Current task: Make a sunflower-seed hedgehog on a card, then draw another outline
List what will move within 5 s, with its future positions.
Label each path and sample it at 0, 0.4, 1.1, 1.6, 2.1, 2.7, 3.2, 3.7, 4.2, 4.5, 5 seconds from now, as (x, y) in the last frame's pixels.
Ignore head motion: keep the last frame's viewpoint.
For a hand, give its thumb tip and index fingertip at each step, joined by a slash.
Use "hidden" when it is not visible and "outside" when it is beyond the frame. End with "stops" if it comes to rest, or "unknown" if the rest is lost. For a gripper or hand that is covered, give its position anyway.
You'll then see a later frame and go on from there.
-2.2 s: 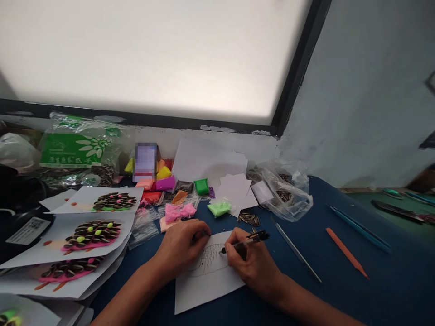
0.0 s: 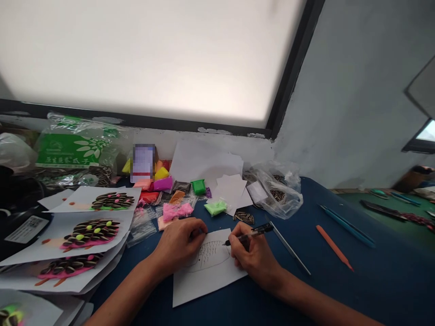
black pen: (249, 235) (244, 240) (243, 241) (243, 241) (243, 244) (249, 238) (246, 238) (245, 240) stops
right hand: (227, 235)/(232, 243) (225, 240)/(230, 249) (227, 241)/(230, 251) (226, 242)/(229, 252) (226, 243)/(229, 252) (231, 238)/(233, 248) (229, 238)/(232, 248) (229, 240)/(232, 250) stops

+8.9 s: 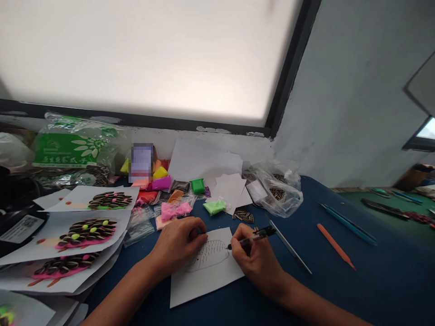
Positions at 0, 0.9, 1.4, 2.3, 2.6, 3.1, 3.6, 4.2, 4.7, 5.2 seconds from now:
black pen: (251, 238) (252, 239) (241, 251) (238, 250) (239, 251) (236, 252) (237, 254) (232, 261) (233, 261) (235, 257)
right hand: (233, 239)/(236, 249) (233, 238)/(237, 250) (220, 250)/(224, 261) (218, 252)/(221, 260) (218, 252)/(221, 261) (217, 254)/(219, 262) (217, 255)/(220, 264) (212, 264)/(211, 269) (213, 265)/(214, 271) (216, 260)/(217, 268)

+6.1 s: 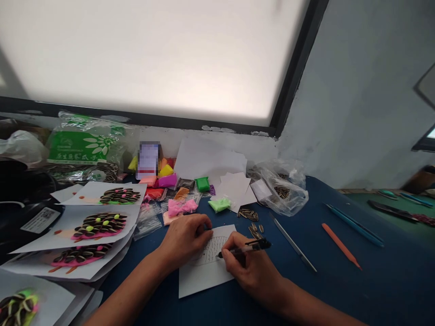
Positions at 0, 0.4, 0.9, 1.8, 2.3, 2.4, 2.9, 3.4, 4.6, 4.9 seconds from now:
black pen: (243, 249) (244, 251) (247, 245) (245, 247) (245, 248) (246, 248) (251, 242) (246, 243) (248, 243) (252, 238)
right hand: (223, 251)/(226, 258) (224, 252)/(227, 260) (227, 246)/(231, 256) (225, 248)/(228, 258) (227, 249)/(229, 259) (227, 249)/(229, 259) (231, 243)/(236, 253) (226, 244)/(230, 254) (228, 243)/(232, 254) (232, 239)/(237, 251)

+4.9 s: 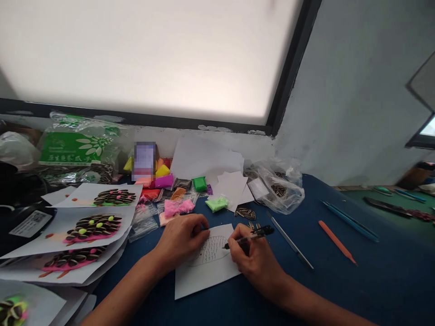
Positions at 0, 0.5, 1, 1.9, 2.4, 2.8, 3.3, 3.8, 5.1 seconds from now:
right hand: (229, 239)/(234, 250) (226, 240)/(231, 251) (227, 241)/(231, 251) (226, 243)/(231, 253) (224, 246)/(229, 256) (225, 247)/(230, 256) (227, 243)/(234, 254) (227, 245)/(232, 254) (232, 239)/(237, 247)

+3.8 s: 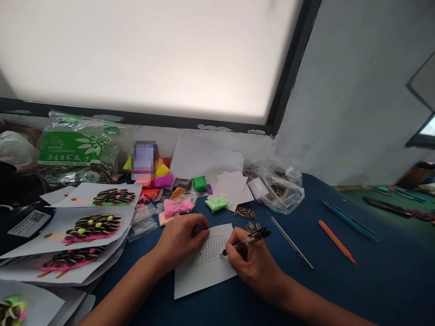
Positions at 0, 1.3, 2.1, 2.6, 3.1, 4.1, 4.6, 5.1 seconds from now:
black pen: (245, 242) (251, 235) (248, 238) (248, 238) (249, 238) (249, 235) (250, 235) (252, 233)
right hand: (227, 245)/(232, 254) (232, 238)/(237, 247) (230, 240)/(234, 250) (229, 240)/(234, 250) (231, 241)/(236, 251) (231, 236)/(236, 247) (231, 238)/(238, 248) (234, 234)/(239, 245)

